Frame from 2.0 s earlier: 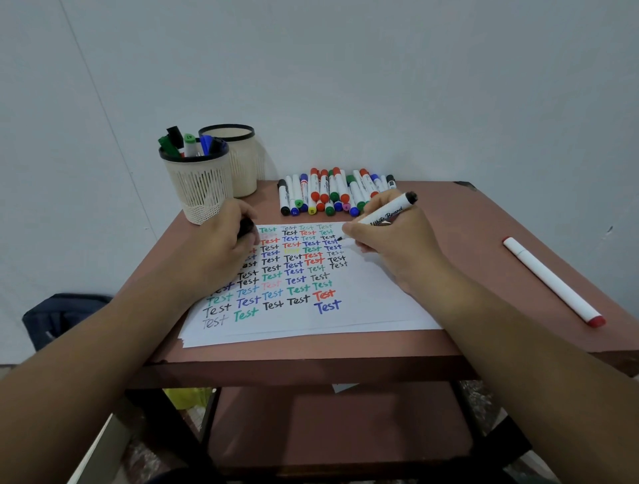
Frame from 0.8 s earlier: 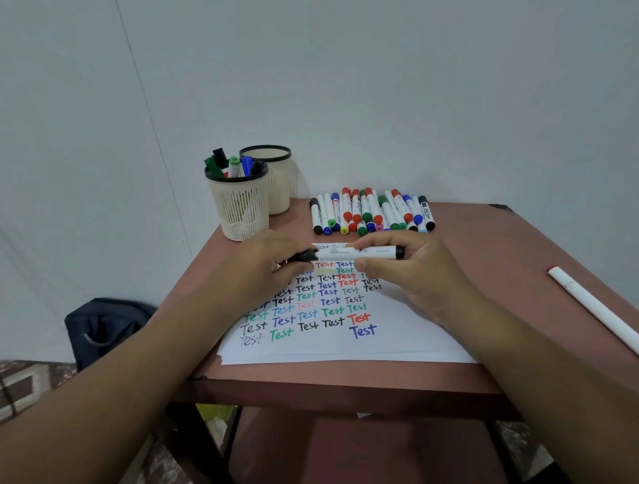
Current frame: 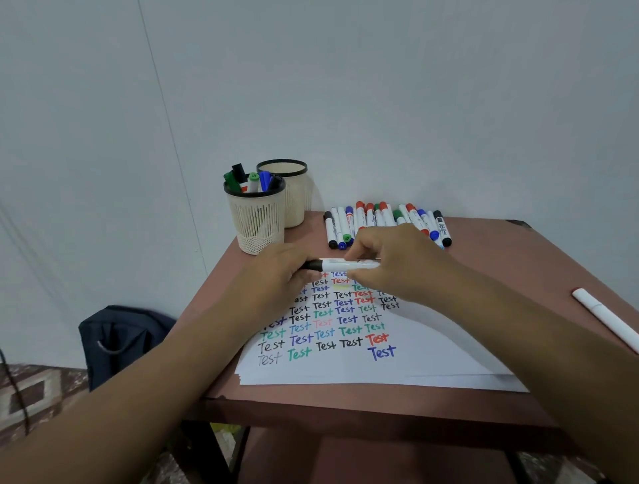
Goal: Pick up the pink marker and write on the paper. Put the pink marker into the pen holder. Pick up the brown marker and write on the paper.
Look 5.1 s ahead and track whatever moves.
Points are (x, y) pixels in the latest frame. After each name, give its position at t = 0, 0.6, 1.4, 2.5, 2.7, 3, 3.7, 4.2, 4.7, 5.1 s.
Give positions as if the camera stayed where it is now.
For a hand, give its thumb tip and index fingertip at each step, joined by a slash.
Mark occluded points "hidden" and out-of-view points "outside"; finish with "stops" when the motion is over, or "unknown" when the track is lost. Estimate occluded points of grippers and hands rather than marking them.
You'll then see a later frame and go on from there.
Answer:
black whiteboard marker: (344, 264) (304, 124) (264, 181) stops
black whiteboard marker: (330, 231) (330, 231) (330, 231) (323, 209) (319, 220) (320, 228) (428, 246) (417, 268) (418, 267) (426, 262)
left hand: (319, 270)/(314, 269) (305, 260)/(292, 246) (303, 263)/(289, 251) (309, 248)/(297, 208) (307, 245)/(309, 226) (305, 246)/(303, 250) (345, 295)/(342, 264) (342, 295)/(337, 278) stops
right hand: (350, 270)/(345, 260) (301, 132)/(310, 60) (267, 162)/(262, 168) (358, 182)/(341, 188) (348, 193)/(333, 203) (325, 220)/(321, 222) (396, 267)/(406, 248) (390, 291)/(397, 282) (390, 290)/(397, 283) (396, 285)/(403, 278)

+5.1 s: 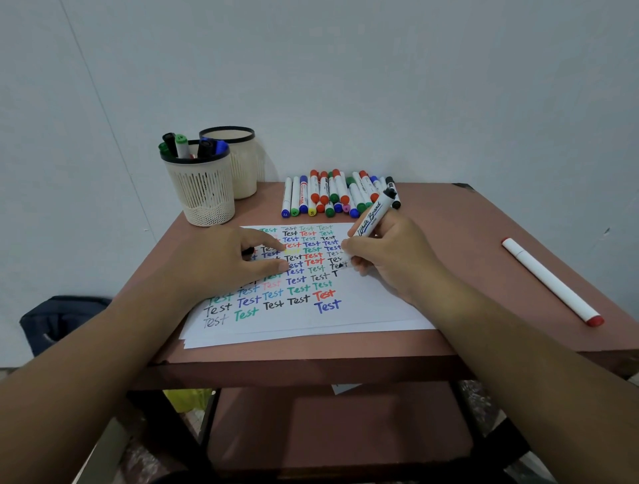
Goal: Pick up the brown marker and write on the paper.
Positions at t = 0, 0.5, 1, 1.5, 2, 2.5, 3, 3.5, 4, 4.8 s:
black whiteboard marker: (370, 221) (364, 227) (368, 224) (373, 221) (372, 221) (379, 212) (314, 201) (289, 210) (281, 219) (225, 110)
left hand: (290, 257)/(286, 244) (289, 258)/(286, 244) (288, 258)/(286, 244) (288, 257)/(286, 243) (288, 257)/(285, 244) (256, 233)/(261, 224) (263, 229)/(268, 220) (258, 228)/(258, 233) (268, 227)/(264, 223) (261, 234)/(247, 218)
right hand: (343, 244)/(350, 237) (341, 250)/(349, 244) (346, 246)/(352, 242) (349, 245)/(355, 236) (350, 246)/(355, 238) (352, 231)/(361, 211) (303, 209)/(306, 200) (276, 216)/(279, 208) (286, 223)/(284, 210) (222, 120)/(221, 55)

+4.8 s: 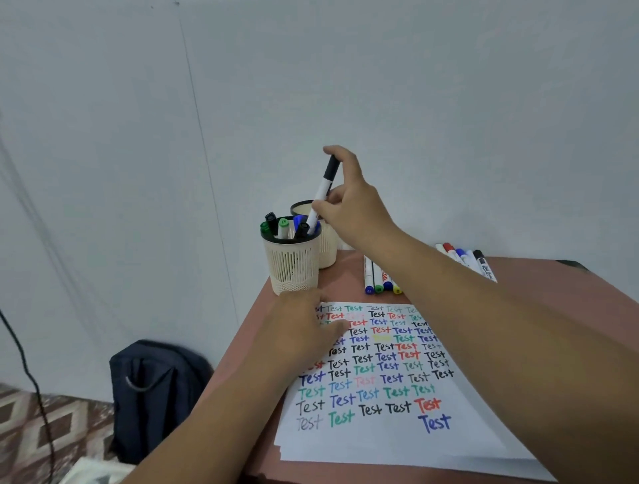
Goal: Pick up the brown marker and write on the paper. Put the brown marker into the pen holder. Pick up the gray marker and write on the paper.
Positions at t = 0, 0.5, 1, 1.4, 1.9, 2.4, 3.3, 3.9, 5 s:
black whiteboard marker: (323, 194) (309, 223) hidden hidden hidden hidden hidden hidden hidden
long white marker with blue end: (368, 275) (368, 275) (367, 263) (365, 279) (350, 280) (391, 282) (482, 302) (509, 335) (511, 334)
left hand: (348, 317)/(333, 296) (349, 317)/(333, 296) (348, 310)/(333, 296) (336, 294)/(332, 290) (339, 295)/(306, 260) (355, 309)/(349, 276) (389, 349)/(384, 304) (386, 351)/(377, 329) (386, 355)/(376, 331)
right hand: (319, 203)/(326, 149) (349, 244)/(331, 231) (372, 266)/(356, 263) (402, 262)/(387, 259) (370, 286)/(368, 288) (367, 290)/(376, 280) (460, 292)/(452, 297) (462, 351)/(473, 348) (463, 349)/(474, 344)

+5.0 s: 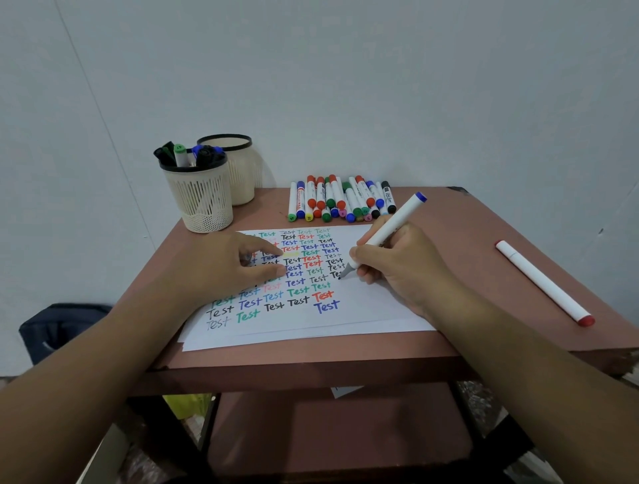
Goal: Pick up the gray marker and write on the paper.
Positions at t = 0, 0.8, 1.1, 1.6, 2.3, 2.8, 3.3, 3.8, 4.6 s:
long white marker with blue end: (384, 233) (390, 231) (388, 231) (392, 230) (390, 218) (315, 209) (296, 210) (297, 216) (444, 234)
left hand: (285, 264)/(283, 249) (286, 262)/(283, 248) (286, 262)/(283, 248) (286, 263)/(282, 247) (262, 243)/(267, 238) (264, 242)/(258, 239) (263, 240)/(264, 236) (271, 244)/(265, 238) (392, 264)/(383, 238)
right hand: (351, 253)/(360, 247) (357, 254)/(365, 248) (353, 254)/(364, 248) (360, 250)/(368, 244) (353, 235)/(360, 228) (292, 223)/(299, 213) (279, 225)/(284, 215) (281, 228)/(285, 217) (439, 222)/(455, 245)

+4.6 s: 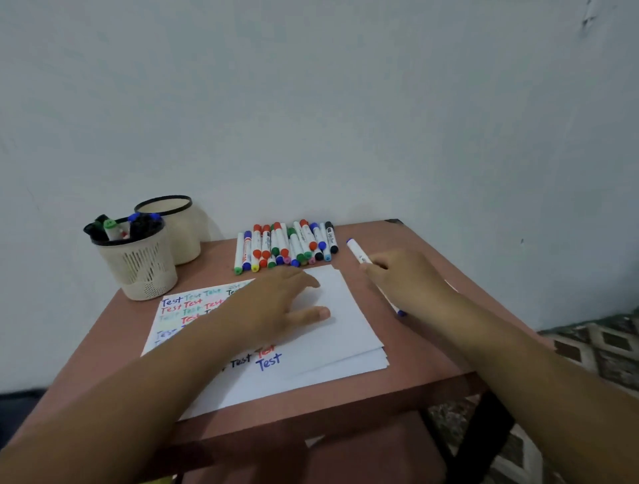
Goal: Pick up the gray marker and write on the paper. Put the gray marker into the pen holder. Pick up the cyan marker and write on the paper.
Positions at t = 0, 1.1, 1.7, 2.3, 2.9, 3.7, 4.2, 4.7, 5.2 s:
long white marker with blue end: (372, 273) (432, 277) hidden hidden hidden (452, 299) stops
white marker with black cap and notched end: (332, 237) (332, 237) (332, 237) (331, 237) (348, 233) (292, 253) (319, 261) (307, 286) (308, 286)
left hand: (328, 309)/(322, 283) (413, 300)/(398, 279) (359, 278)/(351, 260) (308, 276)/(304, 267) (297, 279)/(297, 255) (272, 266)/(269, 284) (249, 290)/(251, 281) (262, 315)/(251, 300) (261, 317)/(249, 301)
right hand: (369, 262)/(384, 282) (435, 270)/(444, 287) (367, 254)/(359, 247) (342, 251)/(340, 257) (367, 228)/(362, 232) (288, 244)/(282, 253) (294, 270)/(308, 260) (280, 314)/(284, 308) (281, 311)/(285, 307)

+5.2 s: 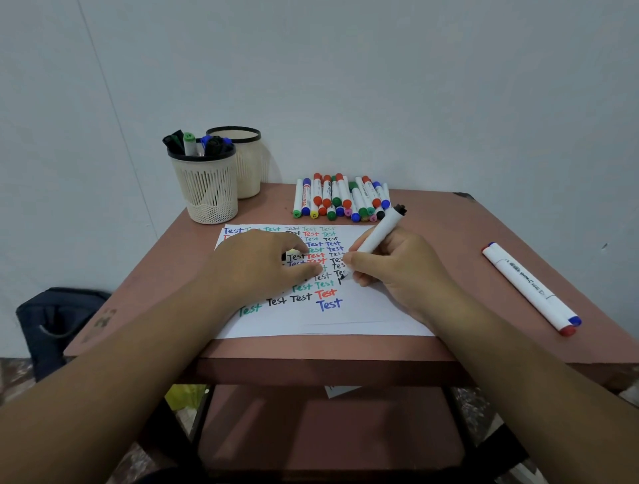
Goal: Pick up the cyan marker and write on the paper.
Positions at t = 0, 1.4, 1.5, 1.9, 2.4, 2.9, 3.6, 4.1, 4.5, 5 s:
right hand: (345, 257)/(350, 254) (343, 257)/(347, 253) (343, 256)/(349, 252) (342, 257)/(347, 255) (348, 257)/(351, 254) (348, 254)/(353, 253) (351, 252)/(356, 251) stops

